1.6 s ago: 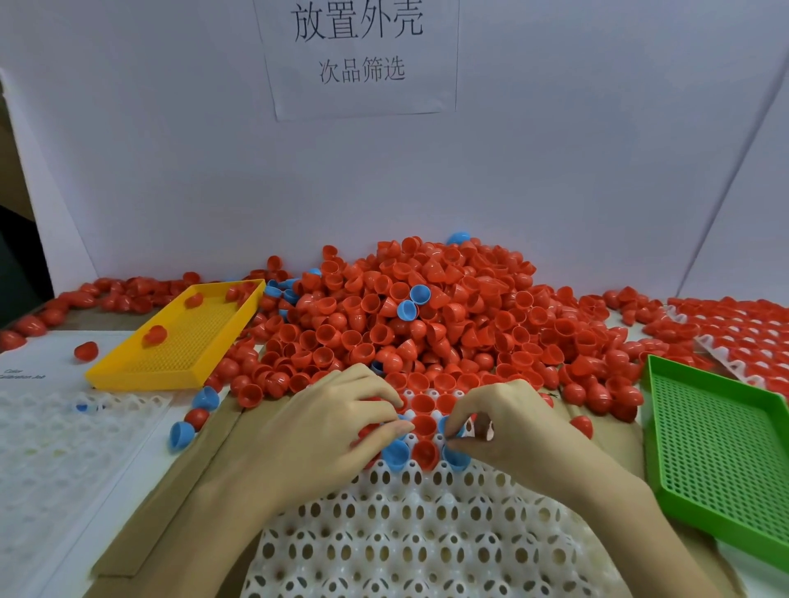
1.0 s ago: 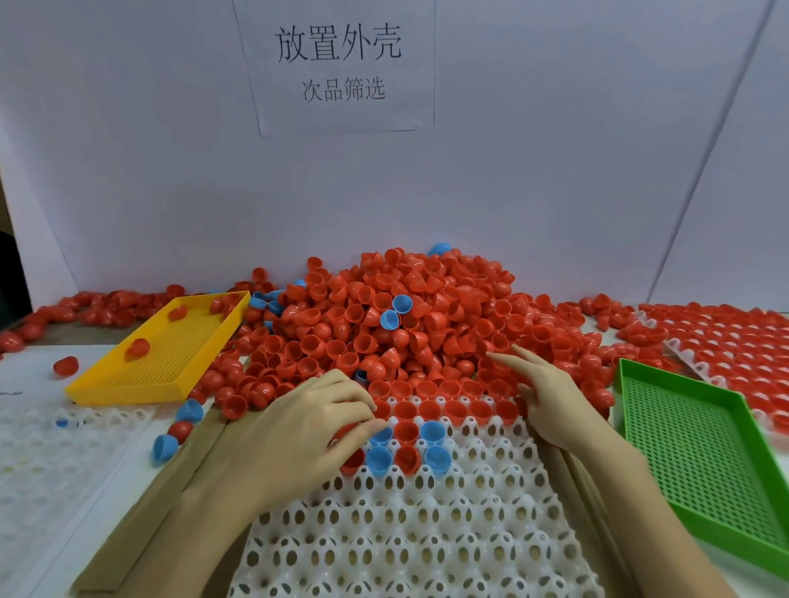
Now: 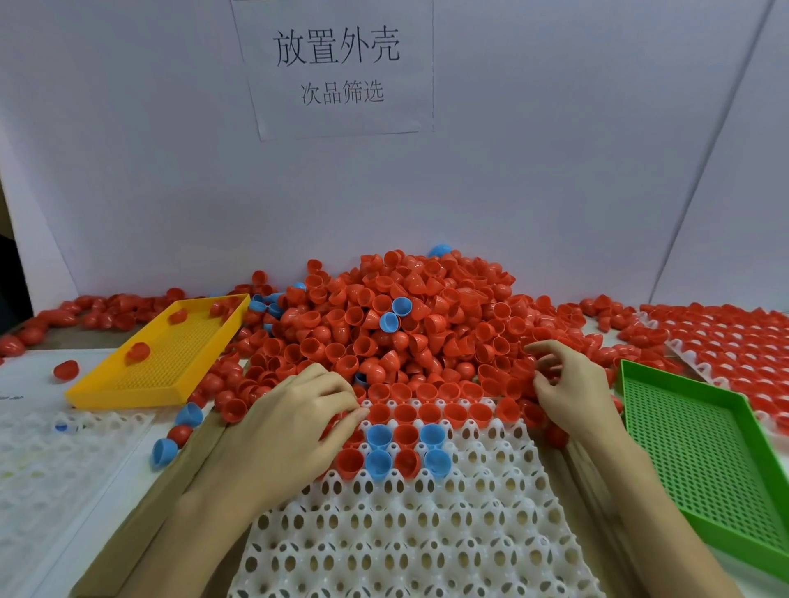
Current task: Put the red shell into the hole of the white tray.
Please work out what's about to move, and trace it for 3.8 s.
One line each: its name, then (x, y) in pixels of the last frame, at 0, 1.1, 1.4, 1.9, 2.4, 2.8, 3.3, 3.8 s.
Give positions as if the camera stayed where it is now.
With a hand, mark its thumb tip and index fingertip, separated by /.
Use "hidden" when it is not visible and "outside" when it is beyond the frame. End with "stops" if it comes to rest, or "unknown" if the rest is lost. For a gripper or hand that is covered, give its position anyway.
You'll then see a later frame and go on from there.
left hand: (366, 410)/(365, 417) (372, 431)/(372, 439) (369, 425)/(370, 432) (363, 422)/(365, 422) (355, 421)/(356, 423) (356, 419)/(358, 422) (350, 416)/(351, 415) (391, 370)/(403, 365)
right hand: (539, 373)/(526, 347) (531, 383)/(523, 377) (509, 401)/(520, 401) (509, 408)/(489, 390) (541, 367)/(517, 345) (525, 386)/(508, 365) (530, 363)/(523, 344) (397, 415)/(376, 394)

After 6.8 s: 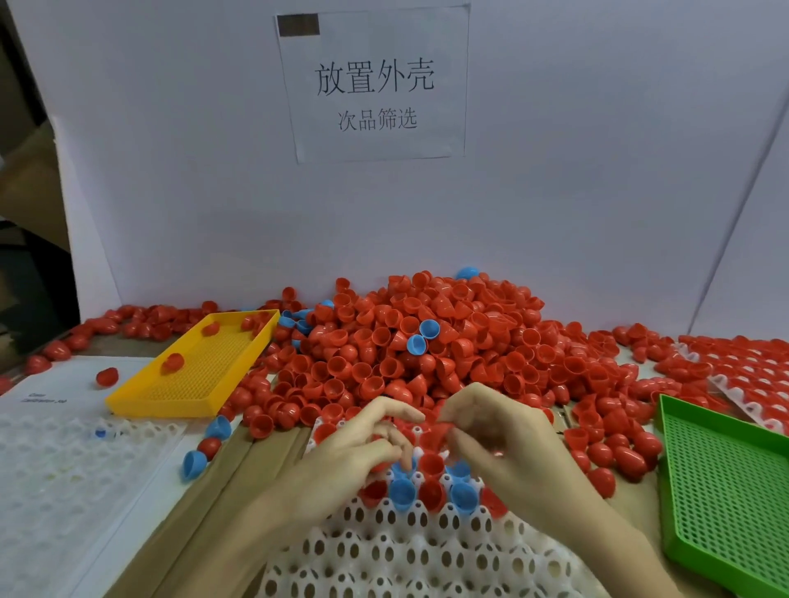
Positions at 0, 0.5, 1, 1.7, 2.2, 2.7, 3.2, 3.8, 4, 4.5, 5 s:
red plastic shell: (434, 435) (296, 342) (289, 349) (202, 377) (187, 374) stops
red plastic shell: hidden hidden hidden hidden hidden hidden hidden (413, 438) (397, 440) (383, 435) (394, 450)
left hand: (402, 442)/(427, 417) (338, 411)/(313, 397) (321, 392)/(309, 369) (229, 362)/(191, 345) (321, 389)/(322, 383) (346, 406)/(348, 399) (346, 409)/(348, 400) (449, 437)/(449, 399) (433, 443)/(450, 413) (431, 421)/(450, 420) (446, 446)/(459, 419)
right hand: (453, 429)/(443, 429) (312, 342)/(302, 351) (331, 328)/(313, 334) (523, 400)/(499, 402) (585, 401)/(576, 358) (539, 426)/(512, 386) (548, 391)/(545, 385) (446, 458)/(440, 451) (450, 445)/(439, 437) (457, 427)/(449, 410) (472, 433)/(458, 428)

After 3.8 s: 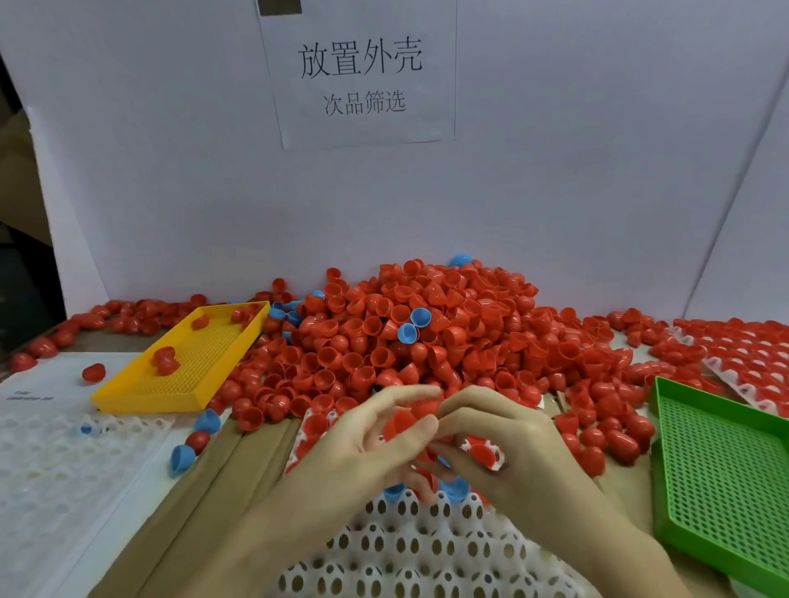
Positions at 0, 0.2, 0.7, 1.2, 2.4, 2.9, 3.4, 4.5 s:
red plastic shell: (425, 409) (421, 413) (422, 404) (435, 422) (519, 488) hidden hidden (515, 488)
red plastic shell: hidden (421, 448) (407, 440) hidden (509, 460) hidden hidden (505, 459)
red plastic shell: (401, 427) (385, 429) (370, 425) (382, 440) (370, 413) (417, 448) (426, 430) (548, 488)
left hand: (436, 425)/(438, 387) (422, 432)/(439, 401) (419, 409)/(439, 408) (435, 435)/(448, 407) (410, 422)/(402, 407) (424, 432)/(433, 408) (420, 426)/(431, 414) (306, 399)/(303, 400)
right hand: (435, 446)/(429, 439) (439, 433)/(427, 425) (446, 415)/(437, 398) (460, 420)/(447, 416) (510, 478)/(509, 475) (441, 447)/(412, 421) (436, 451)/(424, 427) (543, 481)/(531, 467)

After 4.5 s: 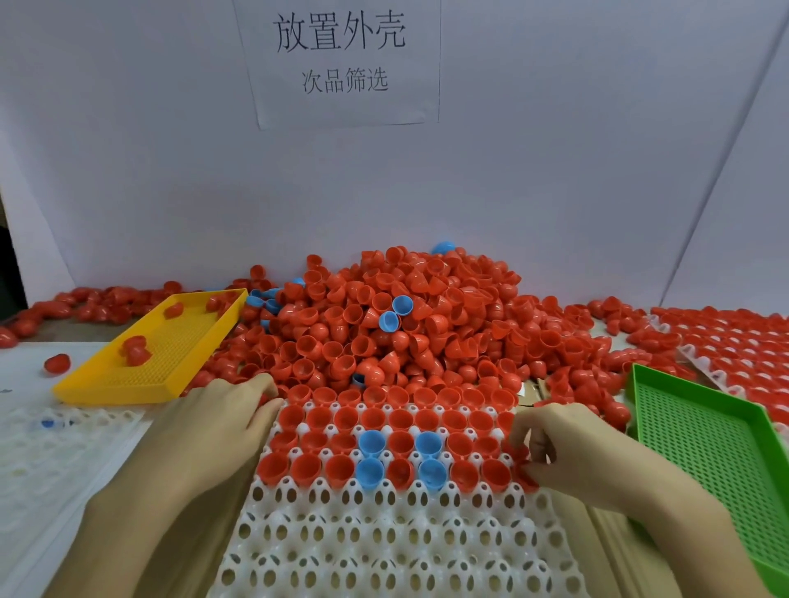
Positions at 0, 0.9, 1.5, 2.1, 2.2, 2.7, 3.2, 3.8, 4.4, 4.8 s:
red plastic shell: hidden hidden (476, 363) (397, 408) (360, 386) (273, 379) (247, 541) (254, 541) stops
red plastic shell: hidden hidden hidden hidden hidden (265, 408) (264, 506) stops
left hand: (282, 388)/(280, 390) (275, 375)/(274, 378) (303, 382)/(307, 375) (401, 433)/(401, 393) (368, 397)/(366, 364) (269, 395)/(285, 387) (247, 532)/(258, 521) (274, 506)/(272, 494) (280, 505)/(227, 506) (267, 396)/(256, 413)
right hand: (522, 467)/(510, 454) (511, 371)/(498, 358) (483, 360)/(471, 352) (441, 404)/(411, 428) (453, 395)/(420, 410) (477, 379)/(447, 397) (492, 373)/(462, 389) (500, 367)/(473, 383) (515, 361)/(489, 376) (521, 360)/(497, 374)

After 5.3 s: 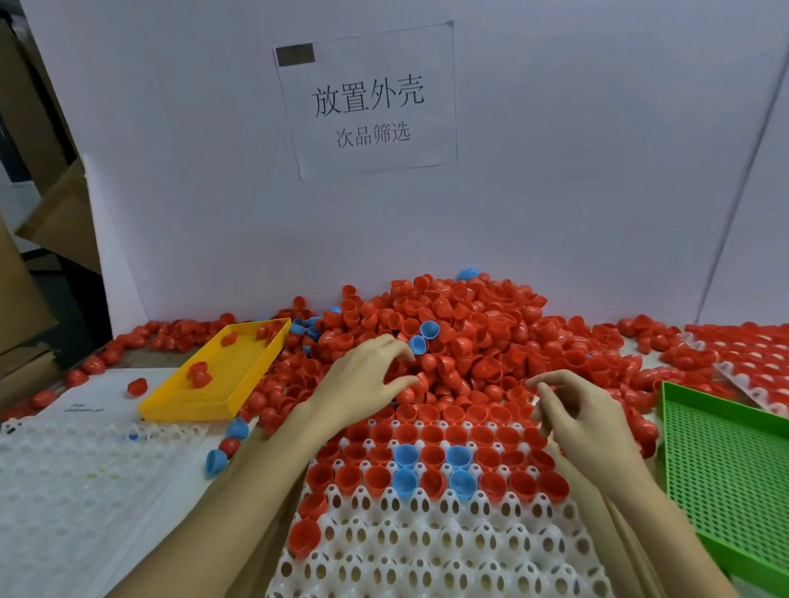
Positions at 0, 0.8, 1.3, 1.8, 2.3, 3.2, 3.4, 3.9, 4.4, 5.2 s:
red plastic shell: hidden hidden (454, 433) (452, 422) (467, 401) (266, 320) (230, 349) stops
red plastic shell: hidden (399, 365) (419, 451) (417, 420) (363, 410) (318, 408) (312, 409) (308, 399) (352, 421) (352, 506)
red plastic shell: hidden hidden hidden hidden (369, 384) hidden hidden hidden (379, 428) (345, 483)
left hand: (418, 373)/(415, 354) (403, 371)/(405, 339) (454, 449)/(452, 370) (426, 434)/(432, 397) (363, 372)/(382, 372) (336, 390)/(313, 418) (324, 392)/(309, 418) (327, 379)/(306, 412) (357, 387)/(338, 432) (343, 385)/(338, 435)
right hand: (540, 386)/(526, 386) (516, 392)/(501, 390) (447, 437)/(442, 416) (447, 436)/(437, 406) (466, 410)/(448, 381) (243, 330)/(252, 301) (243, 326)/(252, 286) (354, 372)/(338, 371) (401, 442)/(384, 437) (357, 489)/(354, 486)

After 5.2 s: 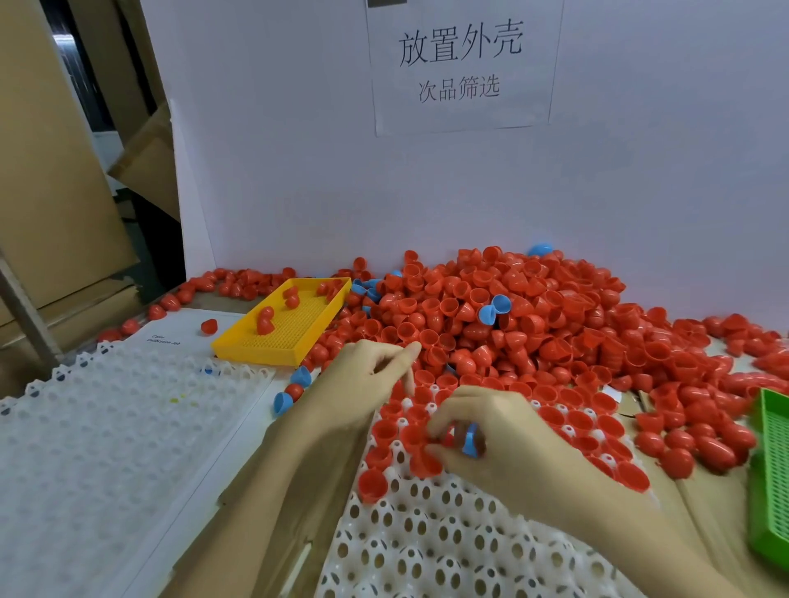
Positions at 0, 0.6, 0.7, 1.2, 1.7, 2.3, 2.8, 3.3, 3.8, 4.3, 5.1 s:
red plastic shell: (425, 462) (402, 494) stops
red plastic shell: (415, 440) (407, 465) stops
red plastic shell: hidden hidden hidden hidden hidden hidden (611, 344) (536, 397) (390, 310) (348, 308) (289, 306)
red plastic shell: hidden hidden hidden hidden hidden hidden (452, 354) (498, 394) hidden hidden (486, 389)
left hand: (419, 344)/(408, 394) (415, 351)/(400, 396) (415, 352)/(399, 396) (417, 358)/(398, 400) (421, 358)/(404, 398) (424, 366)/(407, 404) (451, 363)/(449, 370) (511, 399)/(527, 379) (410, 364)/(395, 372) (400, 358)/(387, 361) (487, 367)/(495, 393)
right hand: (428, 448)/(427, 444) (402, 469)/(412, 466) (396, 473)/(406, 465) (576, 359)/(568, 361) (655, 396)/(625, 381) (647, 441)/(623, 426) (609, 358)/(599, 340) (544, 391)/(512, 383) (404, 302)/(392, 300) (371, 298)/(359, 295) (492, 393)/(480, 379)

